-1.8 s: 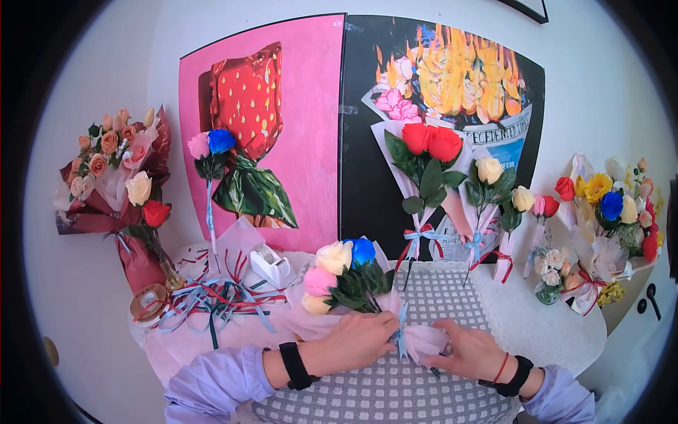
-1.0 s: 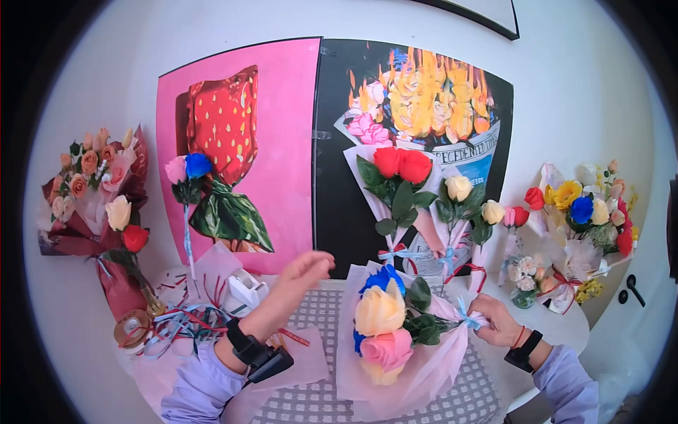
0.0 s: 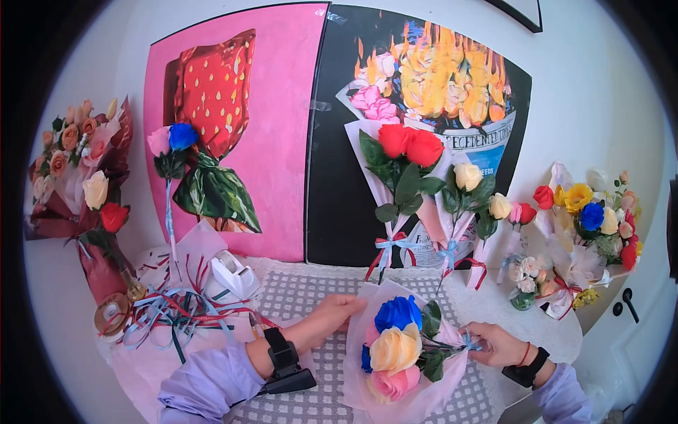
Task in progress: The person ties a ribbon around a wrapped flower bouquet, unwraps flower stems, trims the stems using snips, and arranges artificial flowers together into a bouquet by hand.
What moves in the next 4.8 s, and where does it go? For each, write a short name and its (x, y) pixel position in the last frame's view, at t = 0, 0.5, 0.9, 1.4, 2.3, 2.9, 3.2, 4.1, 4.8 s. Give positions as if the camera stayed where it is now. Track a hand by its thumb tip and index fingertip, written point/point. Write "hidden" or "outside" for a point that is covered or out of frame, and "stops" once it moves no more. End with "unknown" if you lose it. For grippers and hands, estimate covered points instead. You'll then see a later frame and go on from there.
bunch of blue, pink and cream roses: (403, 344) (410, 351) (406, 346) (380, 320) (406, 167) (326, 140) (302, 146) (263, 144) (251, 161)
pink bouquet wrapping paper: (424, 392) (394, 398) (409, 399) (386, 380) (319, 208) (277, 194) (240, 182) (261, 210) (257, 222)
light blue ribbon: (468, 346) (465, 341) (470, 342) (458, 342) (393, 283) (330, 250) (302, 241) (303, 248) (317, 251)
left hand: (366, 302)/(370, 310) (367, 292)/(374, 299) (353, 271)/(357, 266) (306, 234)/(308, 268) (378, 303)/(382, 278) (330, 267)/(343, 246) (299, 252)/(313, 252) (298, 242)/(301, 243) (298, 248)/(292, 243)
right hand: (469, 357)/(460, 336) (465, 353)/(456, 332) (468, 353)/(464, 341) (454, 355)/(451, 340) (374, 289)/(400, 264) (346, 251)/(342, 244) (308, 248)/(308, 236) (314, 260)/(316, 241) (315, 263)/(320, 238)

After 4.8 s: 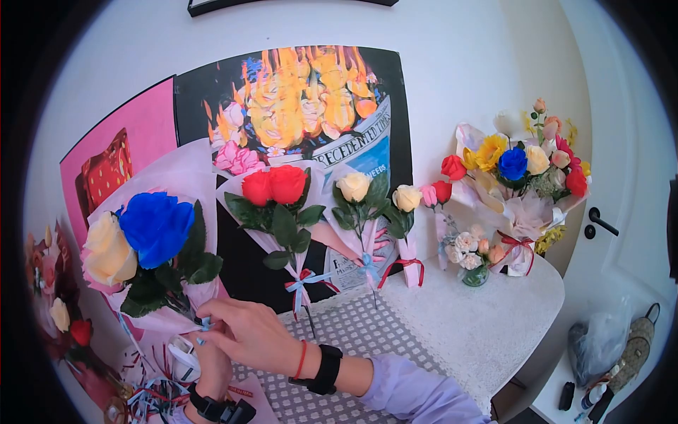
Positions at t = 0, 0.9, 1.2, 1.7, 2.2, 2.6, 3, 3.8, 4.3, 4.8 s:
bunch of blue, pink and cream roses: (150, 258) (153, 263) (154, 264) (195, 270) (212, 279) (202, 270) (196, 276) (181, 259) (163, 260) (163, 263)
pink bouquet wrapping paper: (175, 307) (173, 312) (174, 316) (145, 305) (153, 317) (161, 310) (162, 318) (174, 304) (161, 309) (159, 319)
light blue ribbon: (206, 325) (212, 325) (216, 328) (219, 329) (228, 330) (224, 326) (228, 327) (211, 323) (205, 318) (217, 322)
left hand: (214, 319)/(211, 315) (221, 320)/(218, 316) (224, 324)/(219, 318) (234, 328)/(225, 316) (243, 329)/(239, 322) (241, 329)/(239, 324) (244, 327)/(248, 328) (206, 307)/(230, 309) (197, 304)/(217, 310) (207, 312)/(225, 310)
right hand: (207, 336)/(205, 314) (215, 329)/(215, 312) (219, 328)/(220, 317) (225, 324)/(222, 310) (235, 323)/(234, 315) (235, 325)/(227, 315) (240, 320)/(234, 314) (239, 299)/(235, 296) (235, 308)/(234, 305) (228, 326)/(230, 320)

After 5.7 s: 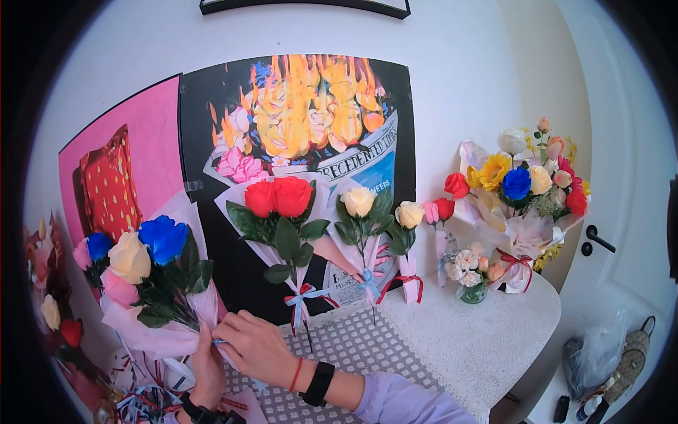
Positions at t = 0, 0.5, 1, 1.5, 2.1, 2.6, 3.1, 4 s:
bunch of blue, pink and cream roses: (157, 270) (153, 268) (164, 269) (144, 280) (147, 280) (155, 273) (155, 272) (190, 262)
pink bouquet wrapping paper: (159, 331) (156, 331) (156, 334) (142, 349) (142, 349) (141, 344) (143, 342) (165, 319)
light blue ribbon: (219, 343) (217, 347) (217, 351) (213, 345) (215, 349) (213, 351) (214, 351) (223, 358)

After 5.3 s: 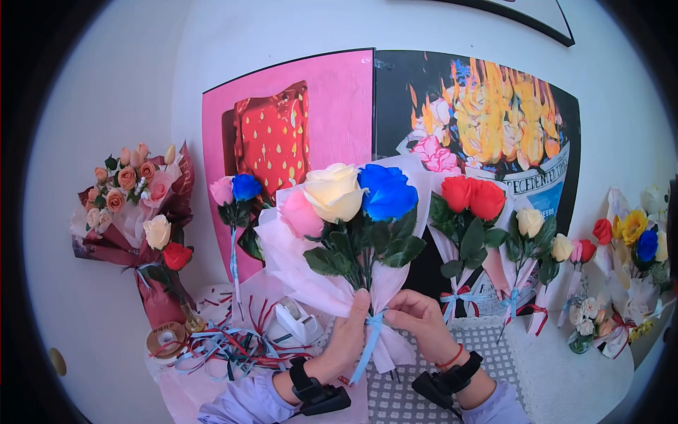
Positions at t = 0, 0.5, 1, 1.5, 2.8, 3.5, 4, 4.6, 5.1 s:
bunch of blue, pink and cream roses: (355, 220) (333, 217) (328, 208) (326, 210) (311, 298) (388, 318) stops
pink bouquet wrapping paper: (323, 281) (326, 280) (314, 270) (328, 280) (328, 375) (306, 351) (314, 333) (309, 327) (313, 327)
light blue ribbon: (374, 324) (374, 309) (424, 288) hidden hidden (406, 368) stops
left hand: (357, 291)/(377, 296) (349, 279)/(381, 287) (340, 270)/(366, 283) (353, 275)/(379, 299) (332, 380)/(337, 366) (284, 379)/(275, 361) (298, 375)/(291, 358) (271, 361)/(281, 368) (270, 354)/(282, 360)
right hand: (387, 316)/(384, 308) (404, 301)/(404, 299) (426, 301)/(426, 305) (384, 368)/(393, 335) (422, 394)/(407, 394) (469, 393)/(465, 391) (544, 329)/(551, 325) (539, 327)/(551, 315) (540, 323)/(558, 309)

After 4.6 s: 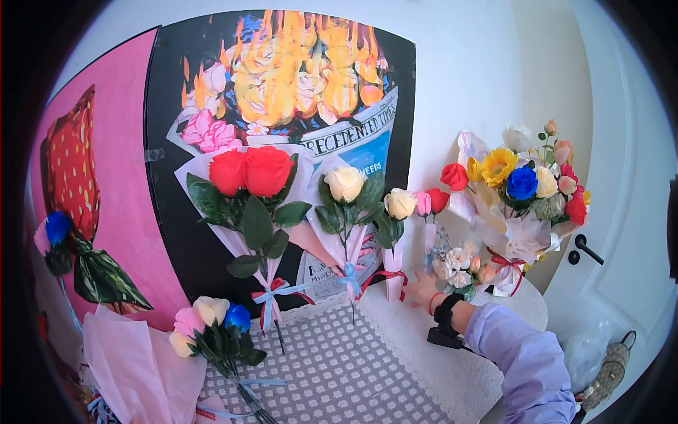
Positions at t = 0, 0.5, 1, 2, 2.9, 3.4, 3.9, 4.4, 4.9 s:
pink bouquet wrapping paper: (143, 371) (143, 371) (144, 377) (147, 391) stops
wrapped pink and red rose pair: (430, 235) (433, 233) (432, 249) (458, 327) outside stops
wrapped cream rose with red ribbon: (393, 243) (393, 243) (393, 243) (393, 243) (393, 243) (391, 368) (358, 357) (286, 276) (314, 277)
left hand: (137, 417)/(153, 419) (130, 411)/(146, 412) (133, 418)/(149, 415) outside/(151, 423) outside outside outside outside/(291, 396) (331, 388)/(336, 388)
right hand: (402, 290)/(413, 274) (403, 286)/(420, 266) (404, 307)/(417, 289) (467, 377)/(469, 345) outside (421, 350)/(409, 345) (403, 342)/(398, 337) (338, 342)/(335, 342) (347, 351)/(332, 348)

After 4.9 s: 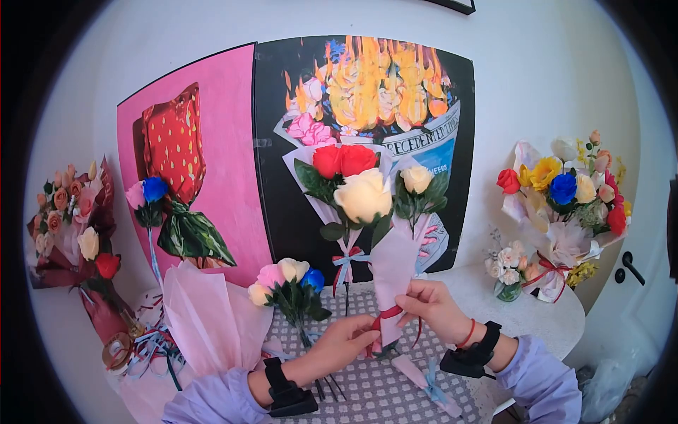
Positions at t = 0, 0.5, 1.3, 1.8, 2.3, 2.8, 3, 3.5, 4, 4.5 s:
wrapped cream rose with red ribbon: (383, 254) (408, 240) (418, 233) (404, 266) (372, 270) (379, 267) (387, 271) (378, 283) (378, 293) (368, 296)
left hand: (380, 334)/(384, 337) (381, 336)/(382, 347) (380, 309)/(389, 301) (393, 313)/(397, 305) (362, 310)/(366, 298) (379, 321)/(378, 300) (383, 334)/(384, 318) (380, 320)/(376, 295) (391, 312)/(388, 298) (387, 308)/(380, 292)
right hand: (400, 300)/(389, 298) (422, 290)/(410, 294) (443, 279)/(431, 293) (402, 316)/(382, 320) (376, 353)/(378, 356) (378, 344)/(378, 347) (388, 342)/(386, 345) (391, 344)/(391, 345) (386, 335)/(387, 336) (400, 313)/(390, 313)

